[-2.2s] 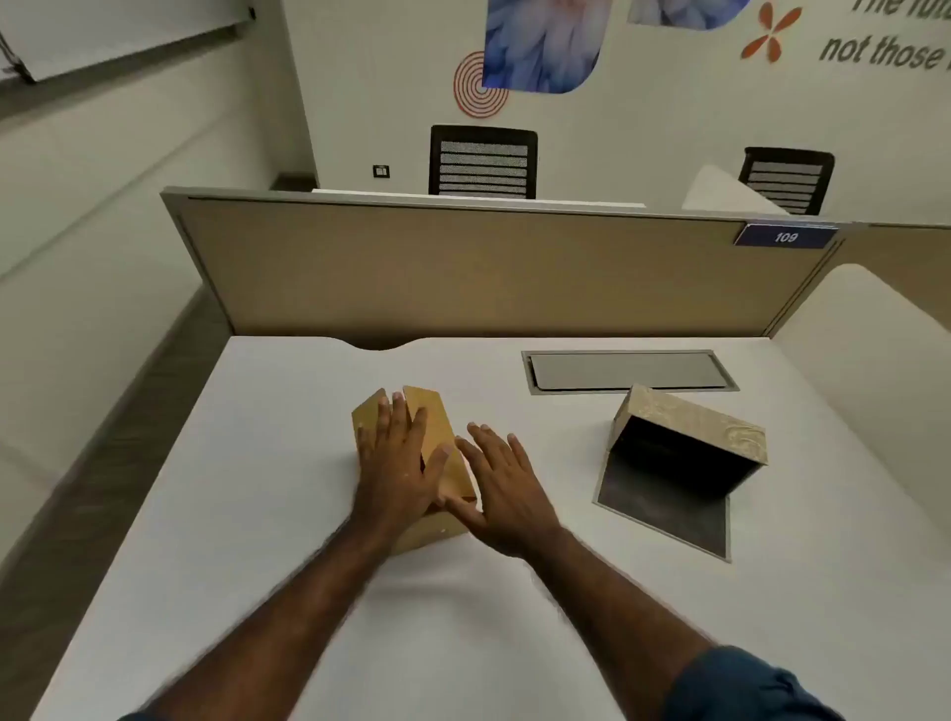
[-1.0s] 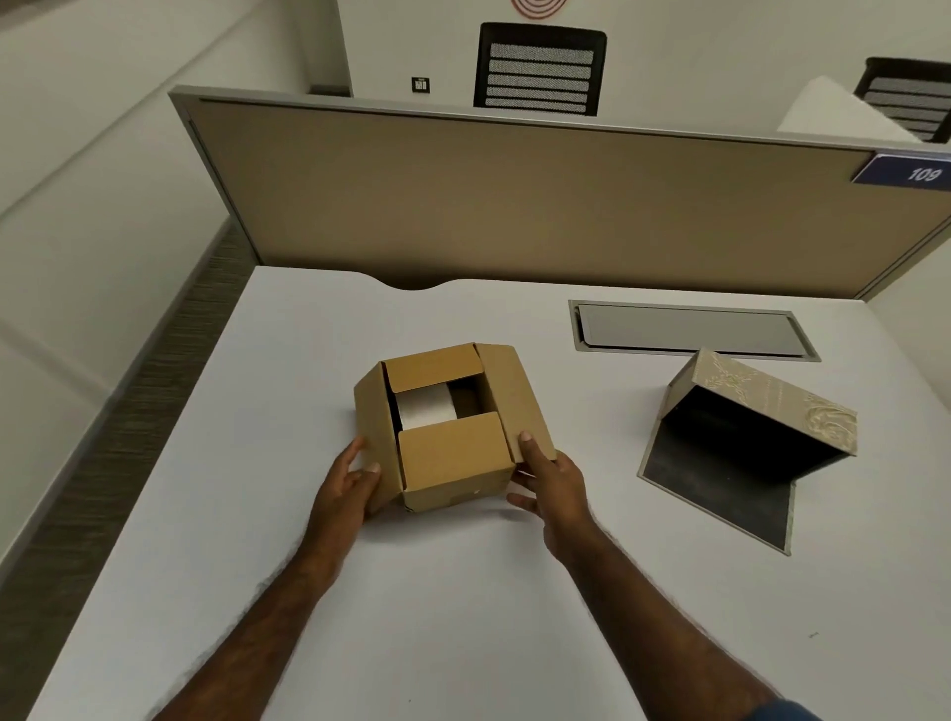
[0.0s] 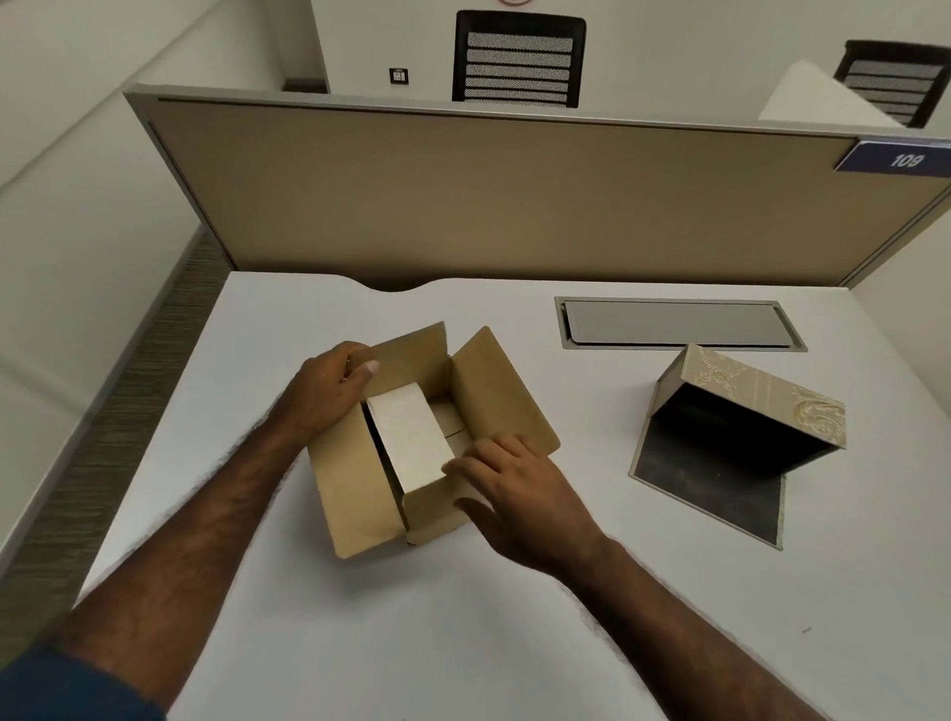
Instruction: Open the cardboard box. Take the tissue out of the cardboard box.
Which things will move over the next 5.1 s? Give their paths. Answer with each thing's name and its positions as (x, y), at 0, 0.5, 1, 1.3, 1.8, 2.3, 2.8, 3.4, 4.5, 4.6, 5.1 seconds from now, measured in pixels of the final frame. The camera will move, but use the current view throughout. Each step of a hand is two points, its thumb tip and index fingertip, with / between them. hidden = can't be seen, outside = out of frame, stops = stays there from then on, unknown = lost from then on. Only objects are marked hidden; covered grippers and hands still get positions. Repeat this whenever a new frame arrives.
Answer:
brown cardboard box: (426, 442) (430, 461) (420, 456) (421, 460) (423, 459) (424, 459) (424, 460) (425, 460) (419, 448) stops
stack of white tissues: (412, 437) (412, 437) (412, 437) (412, 437) (389, 450) (389, 449) (397, 452) (397, 448) (441, 408) (462, 415) (622, 475)
left hand: (373, 363)/(369, 357) (346, 384)/(355, 385) (369, 465)/(364, 439) (369, 465)/(363, 436) (369, 465)/(369, 441) (369, 468)/(367, 447) (371, 465)/(368, 442) (367, 467)/(367, 445) (357, 407)/(394, 425) (377, 398)/(419, 406) (504, 421)/(530, 418)
right hand: (458, 497)/(449, 464) (475, 588)/(479, 556) (404, 443)/(444, 418) (393, 460)/(439, 456) (395, 462)/(427, 451) (388, 464)/(421, 456) (400, 454)/(431, 453) (394, 443)/(421, 447) (446, 382)/(433, 397) (463, 383)/(444, 399) (574, 421)/(546, 432)

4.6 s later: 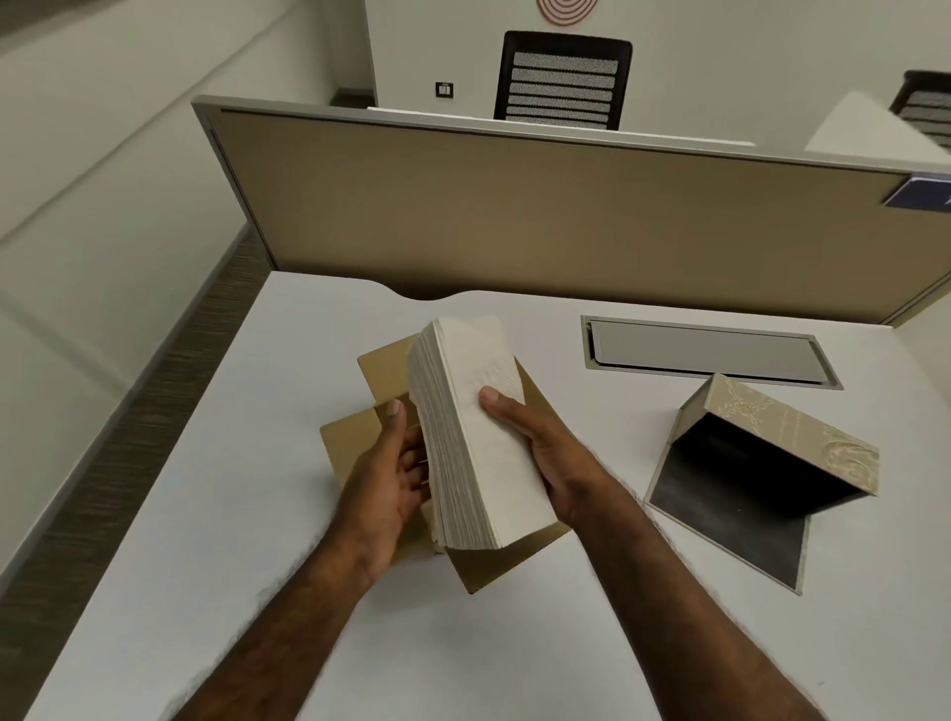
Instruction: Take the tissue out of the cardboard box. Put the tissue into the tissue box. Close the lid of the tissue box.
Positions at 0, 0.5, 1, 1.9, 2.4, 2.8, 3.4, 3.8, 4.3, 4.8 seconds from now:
stack of white tissues: (478, 433) (617, 500) (782, 542) outside (893, 496) (867, 487) (881, 495) (885, 496) (933, 485) (933, 485)
left hand: (399, 406)/(439, 417) (520, 438)/(547, 437) (647, 476)/(653, 465) (776, 477)/(729, 470) (717, 458)/(705, 461) (711, 453)/(697, 458) (711, 458)/(688, 461) (698, 456)/(686, 477) (694, 422)/(697, 443) (715, 405)/(704, 398)
right hand: (483, 398)/(463, 412) (590, 445)/(562, 453) (703, 471)/(650, 483) (841, 520)/(785, 541) (859, 511)/(826, 509) (816, 517)/(803, 506) (830, 523)/(829, 520) (837, 528)/(810, 523) (890, 503)/(891, 496) (868, 480)/(894, 447)

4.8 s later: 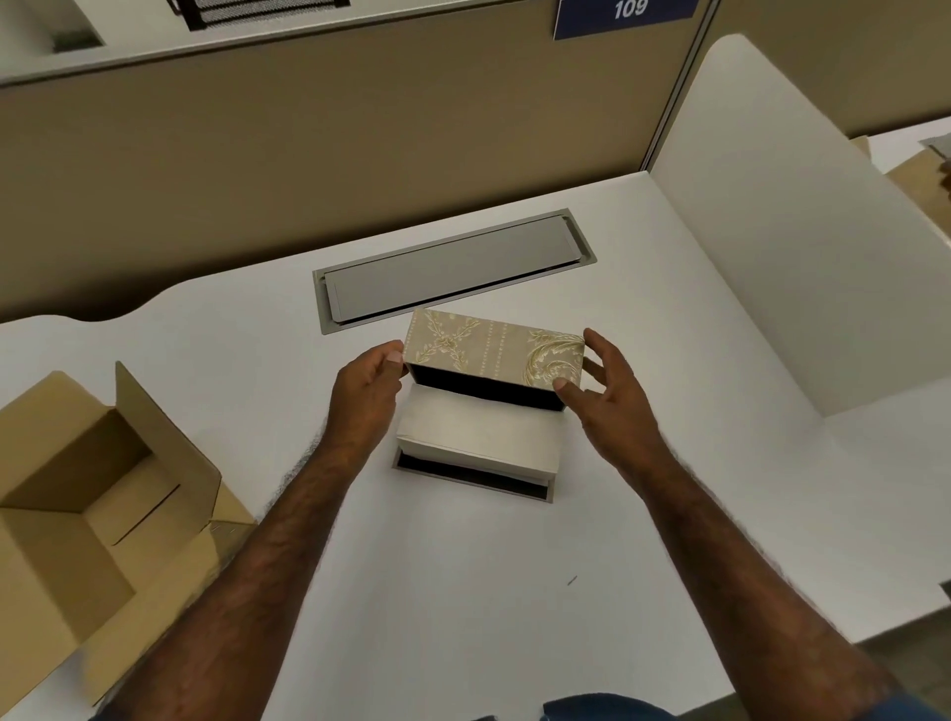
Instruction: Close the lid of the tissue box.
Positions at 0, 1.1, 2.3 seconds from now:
beige patterned tissue box: (492, 375) (478, 427) (477, 413)
left hand: (392, 353)/(397, 343) (391, 453)/(388, 427) (437, 451)/(434, 418)
right hand: (557, 380)/(584, 332) (533, 505)/(541, 456) (524, 444)/(534, 400)

